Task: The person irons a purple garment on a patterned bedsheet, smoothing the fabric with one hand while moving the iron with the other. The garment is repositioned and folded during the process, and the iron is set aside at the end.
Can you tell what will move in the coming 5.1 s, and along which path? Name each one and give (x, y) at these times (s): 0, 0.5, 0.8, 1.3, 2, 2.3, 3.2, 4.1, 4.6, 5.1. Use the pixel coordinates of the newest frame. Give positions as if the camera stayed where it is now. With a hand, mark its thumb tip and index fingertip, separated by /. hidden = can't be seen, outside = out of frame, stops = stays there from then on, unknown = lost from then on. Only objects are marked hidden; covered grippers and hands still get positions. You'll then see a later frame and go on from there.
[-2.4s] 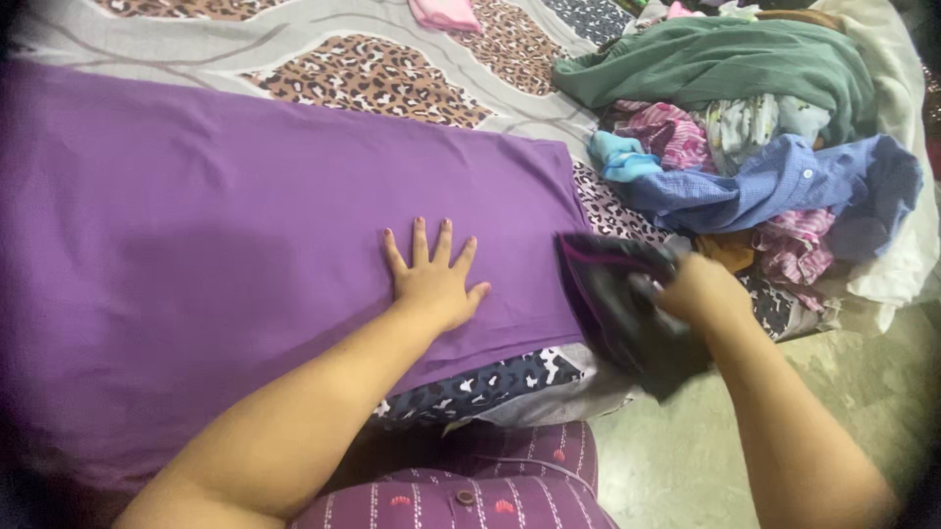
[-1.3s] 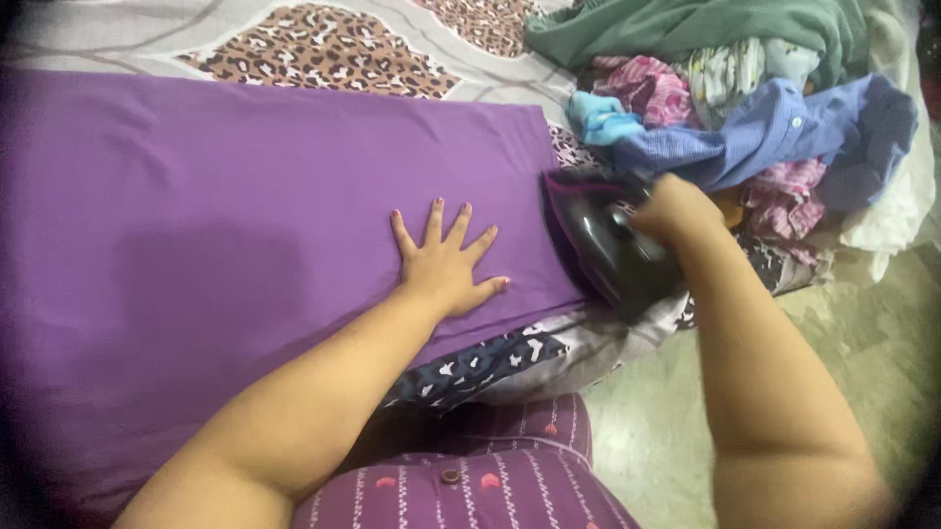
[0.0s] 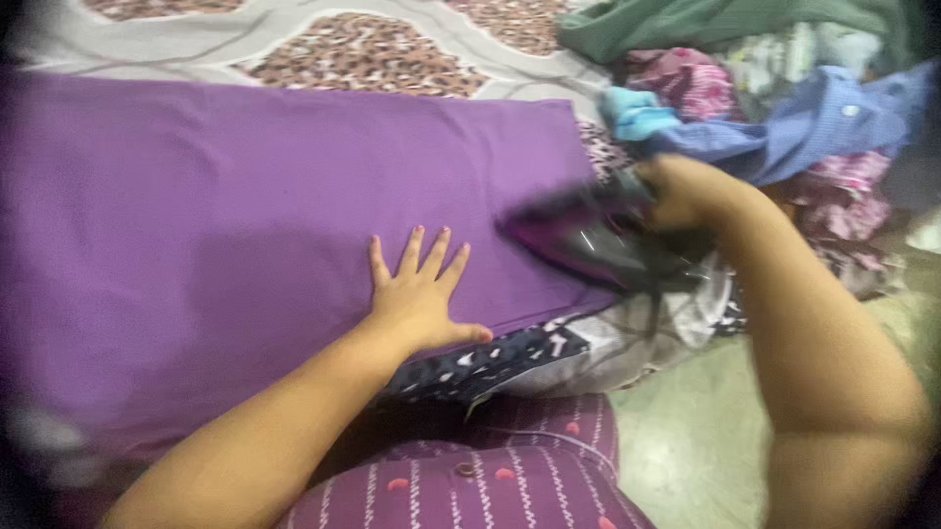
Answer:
black iron with magenta trim: (606, 238) (387, 330) (401, 313) (570, 275) (457, 132) (485, 202) (490, 131) (529, 192) (574, 249) (505, 137)
left hand: (487, 342)/(461, 246) (159, 313)/(100, 275) (148, 325)/(97, 289) (154, 339)/(107, 301) (393, 269)/(383, 226) (387, 259)/(371, 217) (446, 225)/(435, 185) (450, 219)/(442, 182) (452, 224)/(445, 185) (426, 228)/(427, 191)
right hand: (645, 219)/(630, 199) (429, 315)/(420, 277) (441, 301)/(445, 270) (610, 265)/(599, 234) (475, 115)/(499, 95) (520, 188)/(522, 169) (504, 104)/(537, 88) (534, 169)/(577, 150) (580, 230)/(628, 221) (523, 112)/(544, 94)

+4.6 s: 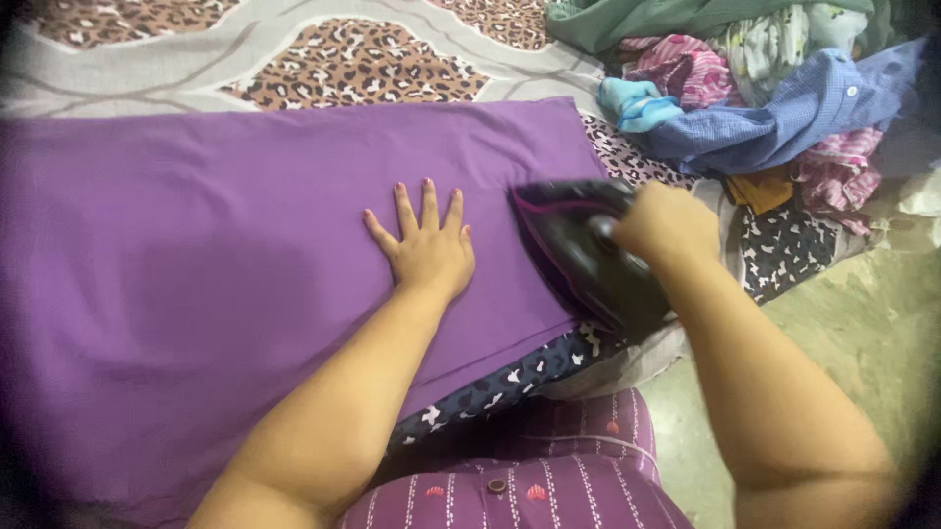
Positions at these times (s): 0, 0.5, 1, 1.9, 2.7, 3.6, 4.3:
black iron with magenta trim: (591, 250) (511, 139) (638, 250) (641, 240) (674, 217) (630, 229) (630, 229)
purple pants: (235, 279) (235, 279) (235, 279) (235, 279) (225, 339) (294, 240) (275, 244)
left hand: (467, 233)/(456, 194) (441, 239)/(437, 202) (498, 241)/(489, 204) (503, 234)/(491, 188) (231, 466)/(230, 398) (276, 165)/(261, 148) outside
right hand: (597, 231)/(643, 218) (526, 114)/(546, 94) (647, 227)/(686, 212) (653, 224)/(678, 202) (574, 154)/(617, 103) (454, 237)/(465, 228) (401, 258)/(408, 212)

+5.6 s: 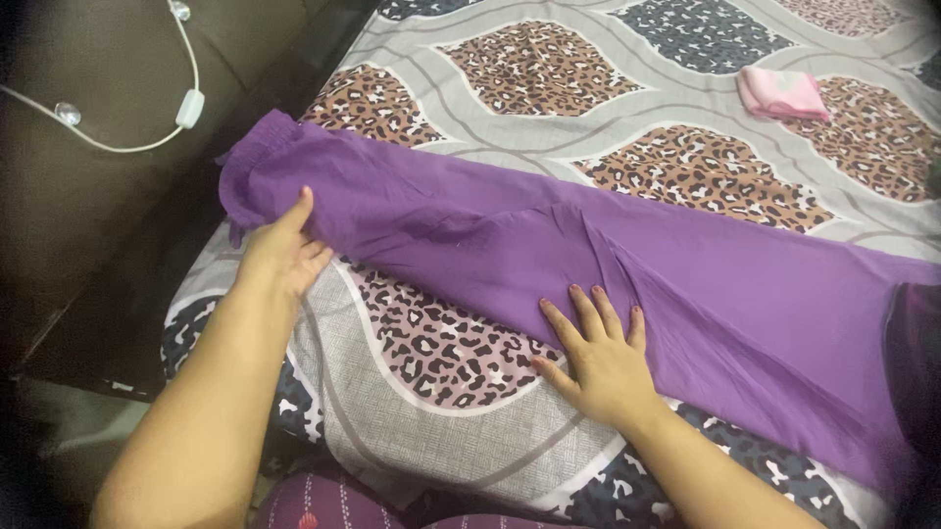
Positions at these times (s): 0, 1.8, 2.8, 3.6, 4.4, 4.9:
black iron with magenta trim: (917, 367) (853, 277) (383, 244) (302, 212) (334, 213) (584, 276)
purple pants: (551, 264) (517, 228) (472, 223) stops
left hand: (310, 188)/(307, 199) (268, 161)/(294, 138) (274, 159)/(301, 168) (228, 157)/(271, 156) (237, 158)/(275, 153) (393, 162)/(394, 172)
right hand: (534, 361)/(543, 299) outside (453, 210)/(474, 188) (377, 180)/(393, 142) (409, 187)/(435, 158) (665, 252)/(671, 230)

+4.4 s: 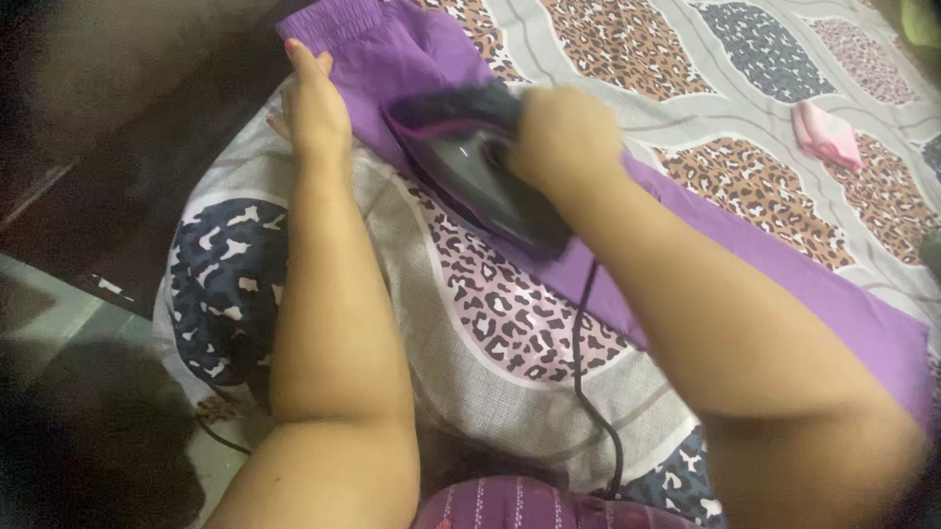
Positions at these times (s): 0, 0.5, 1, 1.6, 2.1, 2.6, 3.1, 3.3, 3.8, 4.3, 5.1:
black iron with magenta trim: (479, 165) (668, 292) (733, 349) (666, 232) (804, 468) (691, 286) (827, 435) (842, 453) (683, 272) (704, 324) (718, 369)
purple pants: (566, 272) (566, 272) (566, 272) (566, 272) (566, 272) (533, 211) (517, 204) (511, 202) (501, 198) (550, 199) (550, 199)
left hand: (294, 49)/(326, 58) (489, 118)/(479, 128) (483, 156)/(463, 115) (457, 143)/(430, 98) (393, 127)/(343, 80) (331, 119)/(327, 99) unknown
right hand: (500, 151)/(536, 128) (732, 289)/(738, 269) (796, 340)/(803, 318) (698, 223)/(732, 204) (867, 456)/(887, 439) (740, 272)/(762, 255) (893, 438)/(916, 417) (908, 448)/(938, 437) (727, 267)/(759, 251) (754, 326)/(765, 304) (776, 359)/(789, 334)

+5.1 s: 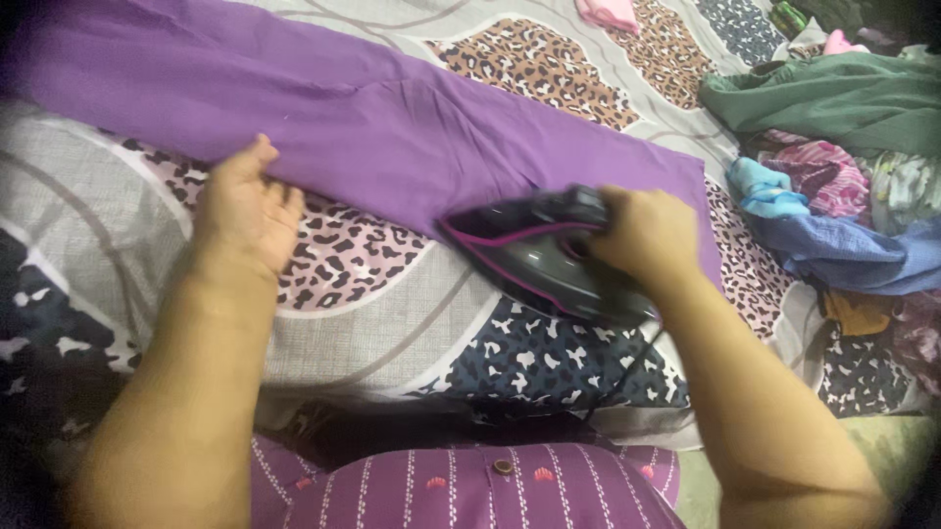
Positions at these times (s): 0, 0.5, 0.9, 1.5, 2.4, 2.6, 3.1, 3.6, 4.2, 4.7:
black iron with magenta trim: (550, 256) (571, 270) (656, 271) (480, 180) (479, 118) (514, 170) (618, 281) (591, 241) (761, 384) (819, 419)
purple pants: (360, 132) (360, 132) (360, 132) (360, 132) (360, 132) (360, 132) (360, 132) (360, 132) (388, 141) (457, 190)
left hand: (267, 142)/(268, 147) (254, 113)/(234, 88) (421, 416)/(469, 388) (493, 419)/(536, 375) (429, 210)/(416, 163) (429, 207)/(419, 160) (425, 203)/(419, 159) (442, 238)/(442, 182) (615, 306)/(634, 261) (761, 283)/(723, 293)
right hand: (591, 234)/(600, 209) (609, 262)/(615, 238) (681, 259)/(680, 229) (526, 158)/(546, 148) (508, 89)/(523, 77) (533, 149)/(560, 135) (641, 259)/(666, 254) (615, 223)/(627, 220) (779, 408)/(801, 406) (822, 443)/(844, 438)

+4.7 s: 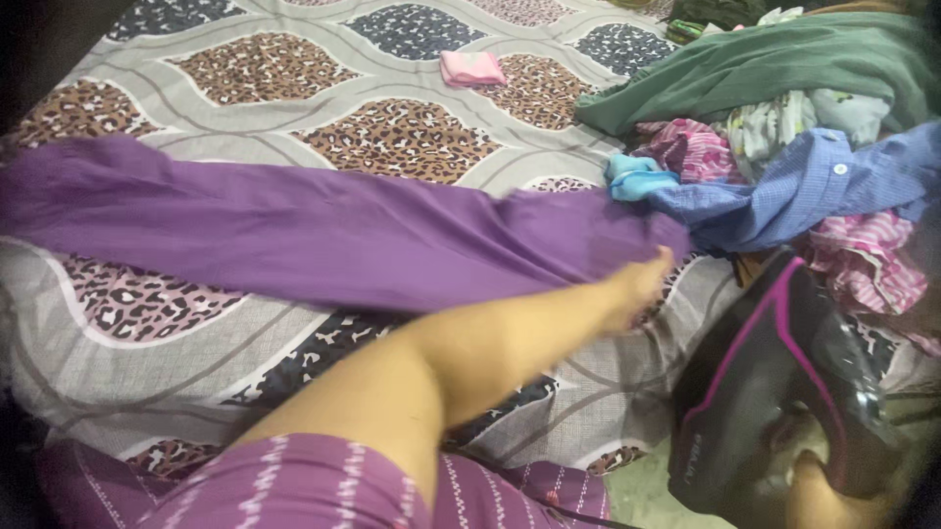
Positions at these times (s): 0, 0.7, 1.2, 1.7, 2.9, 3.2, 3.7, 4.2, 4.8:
black iron with magenta trim: (779, 397) (667, 325) (552, 269) (602, 256) (602, 256) (602, 256) (602, 256) (602, 256) (427, 325)
purple pants: (346, 235) (319, 193) (324, 234) (320, 220) (222, 273) (222, 276) (226, 277) (268, 267) (268, 267)
left hand: (664, 250)/(653, 273) (104, 147)/(147, 118) (79, 224)/(103, 199) (153, 224)/(127, 230) (449, 219)/(449, 214) (448, 231)/(433, 223) (461, 215)/(443, 213) (424, 235)/(420, 195) (336, 279)/(337, 248)
right hand: (800, 430)/(830, 419) (692, 355)/(725, 336) (605, 259)/(637, 236) (476, 287)/(500, 262) (379, 336)/(419, 283) (374, 343)/(416, 287) (376, 345)/(419, 287) (542, 269)/(554, 261) (450, 263)/(473, 229)

